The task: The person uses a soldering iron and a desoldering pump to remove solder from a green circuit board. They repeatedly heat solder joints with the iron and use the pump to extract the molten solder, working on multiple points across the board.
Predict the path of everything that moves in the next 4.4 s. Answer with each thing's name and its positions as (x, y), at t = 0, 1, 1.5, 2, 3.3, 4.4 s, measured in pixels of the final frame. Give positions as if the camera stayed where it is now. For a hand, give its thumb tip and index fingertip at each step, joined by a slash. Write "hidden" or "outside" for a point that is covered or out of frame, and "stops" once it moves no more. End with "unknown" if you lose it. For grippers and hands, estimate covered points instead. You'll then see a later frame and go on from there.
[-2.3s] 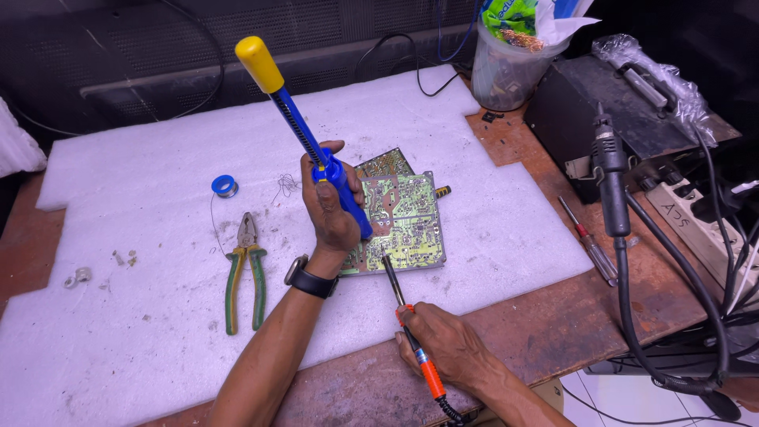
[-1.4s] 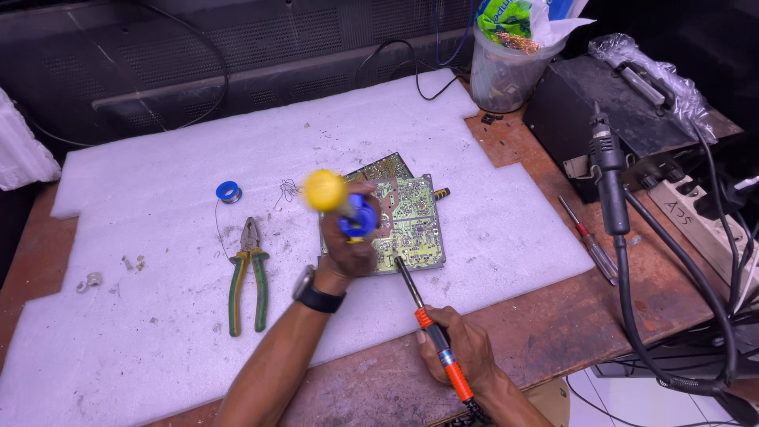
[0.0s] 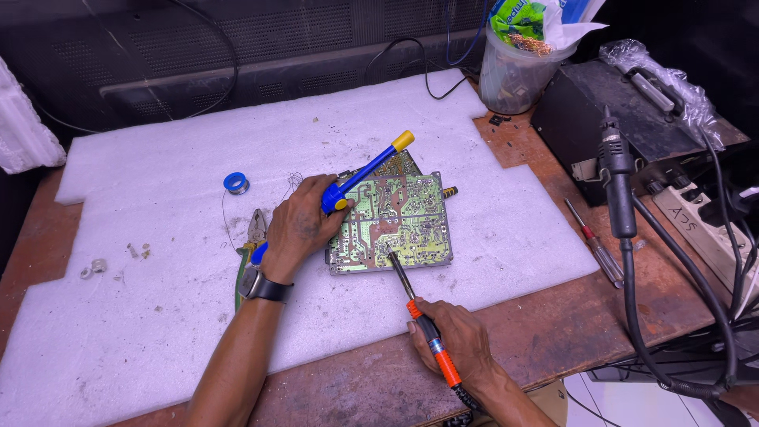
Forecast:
blue and yellow desoldering pump: (334, 198) (337, 200) (336, 200) (336, 201) (274, 201) (290, 172)
orange-handled soldering iron: (423, 323) (419, 325) (420, 324) (421, 323) (469, 276) (468, 280)
left hand: (350, 205)/(335, 177) (352, 209)/(338, 179) (351, 210)/(337, 179) (352, 209)/(338, 179) (293, 219)/(279, 194) (288, 191)/(295, 169)
right hand: (413, 324)/(417, 302) (410, 322)/(413, 302) (411, 324)/(416, 308) (411, 324)/(415, 306) (461, 280)/(453, 262) (459, 287)/(454, 267)

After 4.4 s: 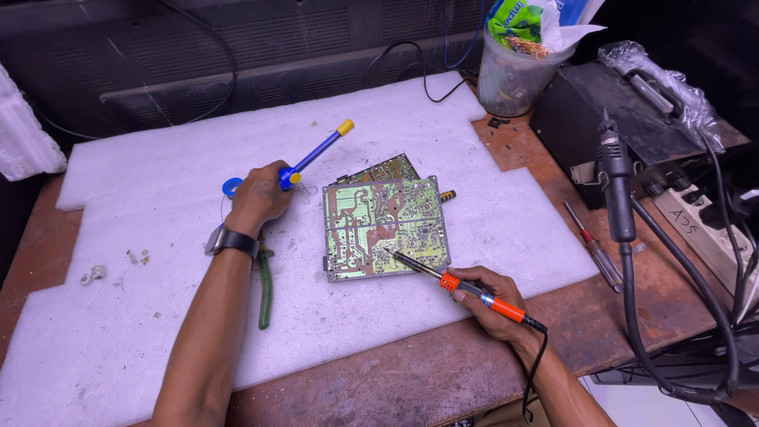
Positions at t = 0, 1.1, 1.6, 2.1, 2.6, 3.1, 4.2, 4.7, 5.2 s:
blue and yellow desoldering pump: (287, 178) (326, 229) (352, 250) (349, 233) (338, 210) (341, 212) (353, 222) stops
orange-handled soldering iron: (465, 286) (449, 247) (431, 263) (445, 258) (445, 297) (448, 310) (444, 321) stops
left hand: (284, 198)/(292, 175) (350, 241)/(345, 244) (376, 266)/(371, 249) (368, 248)/(365, 240) (356, 223)/(348, 219) (359, 225)/(346, 223) (369, 239)/(355, 234) (370, 239)/(356, 229) (366, 241)/(351, 236)
right hand: (456, 292)/(451, 272) (432, 247)/(430, 246) (418, 268)/(416, 267) (428, 266)/(424, 258) (435, 312)/(428, 299) (436, 320)/(436, 316) (433, 333)/(434, 327) stops

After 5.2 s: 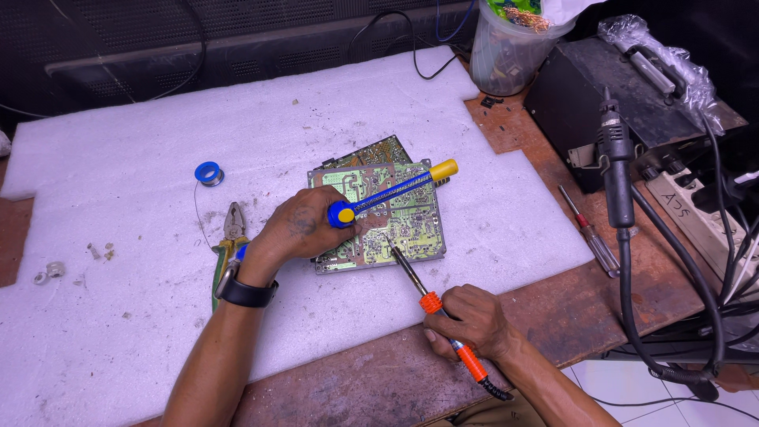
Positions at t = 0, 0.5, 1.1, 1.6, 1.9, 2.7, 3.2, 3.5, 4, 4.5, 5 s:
left hand: (357, 231)/(340, 226) (359, 232)/(341, 226) (364, 232)/(344, 225) (363, 231)/(343, 225) (364, 229)/(343, 225) (367, 230)/(350, 220) (373, 228)/(346, 227) (369, 229)/(345, 226) (366, 231)/(349, 224) (370, 228)/(344, 228) (346, 231)/(339, 224)

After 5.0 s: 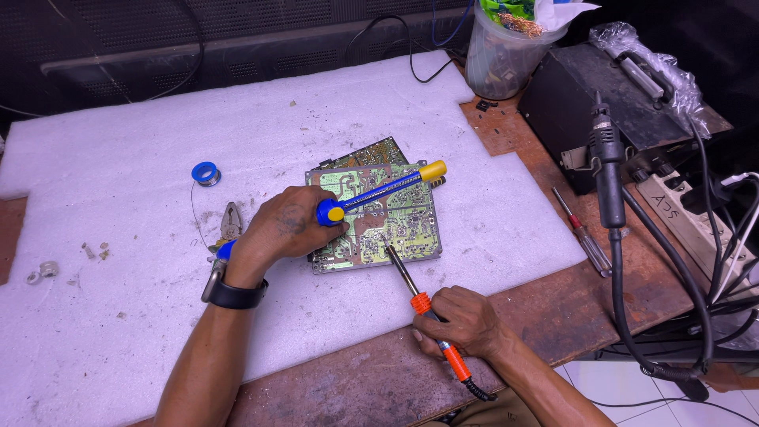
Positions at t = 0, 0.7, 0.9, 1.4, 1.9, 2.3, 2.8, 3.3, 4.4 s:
blue and yellow desoldering pump: (332, 211) (338, 215) (339, 213) (342, 216) (341, 214) (336, 202) (393, 298) (422, 327) (381, 244)
orange-handled soldering iron: (431, 317) (431, 317) (432, 317) (430, 316) (431, 317) (494, 294) (516, 265) (499, 276) (544, 255)
left hand: (344, 230)/(336, 223) (349, 233)/(339, 223) (350, 230)/(340, 224) (358, 232)/(345, 221) (356, 230)/(345, 219) (350, 217)/(339, 209) (407, 331)/(388, 281) (418, 314)/(421, 310) (384, 257)/(385, 231)
right hand: (416, 327)/(419, 321) (417, 328)/(419, 322) (418, 327)/(420, 320) (417, 326)/(418, 321) (419, 324)/(419, 320) (488, 303)/(474, 293) (531, 274)/(512, 273) (510, 293)/(496, 273) (547, 267)/(536, 255)

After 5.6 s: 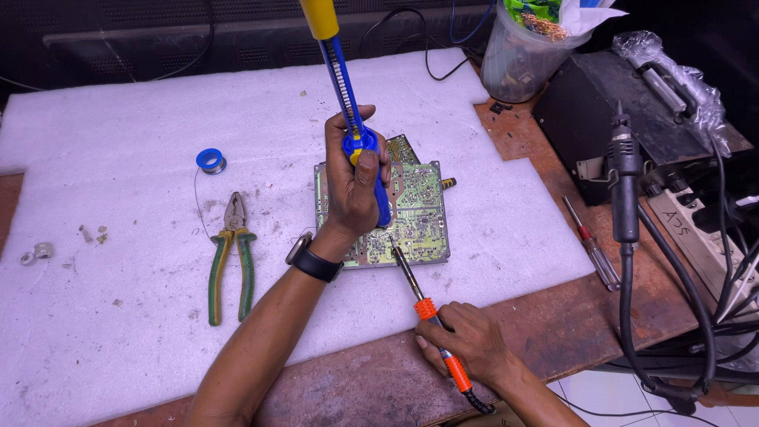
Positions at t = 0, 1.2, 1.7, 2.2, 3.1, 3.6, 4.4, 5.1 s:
blue and yellow desoldering pump: (358, 140) (363, 143) (364, 145) (368, 148) (376, 153) (398, 210) (378, 321) (413, 343)
orange-handled soldering iron: (434, 324) (434, 322) (433, 322) (435, 322) (437, 321) (450, 340) (531, 298) (548, 326)
left hand: (371, 152)/(370, 115) (376, 162)/(379, 123) (377, 162)/(381, 124) (380, 164)/(382, 127) (383, 173)/(394, 132) (404, 245)/(420, 195) (381, 308)/(380, 306) (402, 333)/(406, 327)
right hand: (421, 333)/(421, 331) (426, 330)/(424, 332) (422, 332)/(421, 332) (423, 331)/(422, 331) (424, 333)/(424, 331) (441, 351)/(435, 346) (536, 318)/(518, 299) (570, 351)/(536, 330)

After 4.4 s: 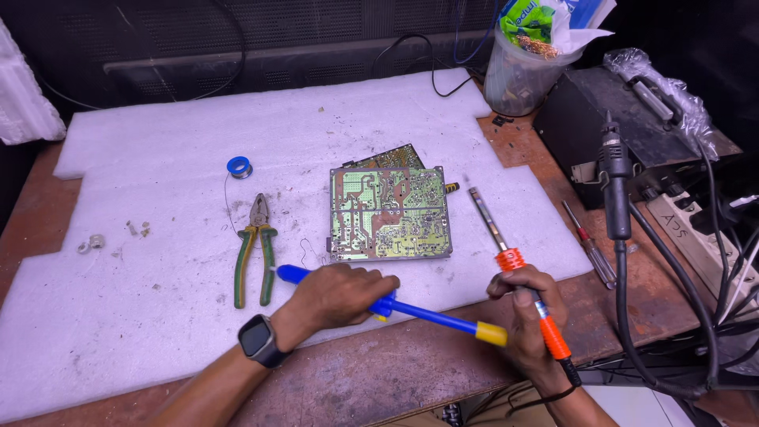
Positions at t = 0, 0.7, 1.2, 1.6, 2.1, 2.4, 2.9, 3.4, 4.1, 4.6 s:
blue and yellow desoldering pump: (383, 304) (415, 323) (411, 339) (436, 346) (433, 315) (363, 297) (339, 259) (355, 215) stops
orange-handled soldering iron: (519, 278) (536, 303) (511, 311) (490, 301) (480, 279) (521, 273) (466, 286) (427, 305) stops
left hand: (386, 292)/(385, 291) (405, 314)/(408, 309) (404, 329)/(409, 321) (435, 338)/(445, 329) (451, 298)/(446, 296) (349, 287)/(354, 287) (332, 273)/(340, 258) (357, 230)/(365, 222) (358, 234)/(361, 221) (362, 234)/(362, 218)
right hand: (523, 294)/(508, 279) (554, 324)/(526, 308) (523, 332)/(501, 318) (504, 316)/(483, 304) (487, 294)/(468, 282) (523, 279)/(513, 270) (459, 298)/(450, 286) (415, 318)/(414, 312) stops

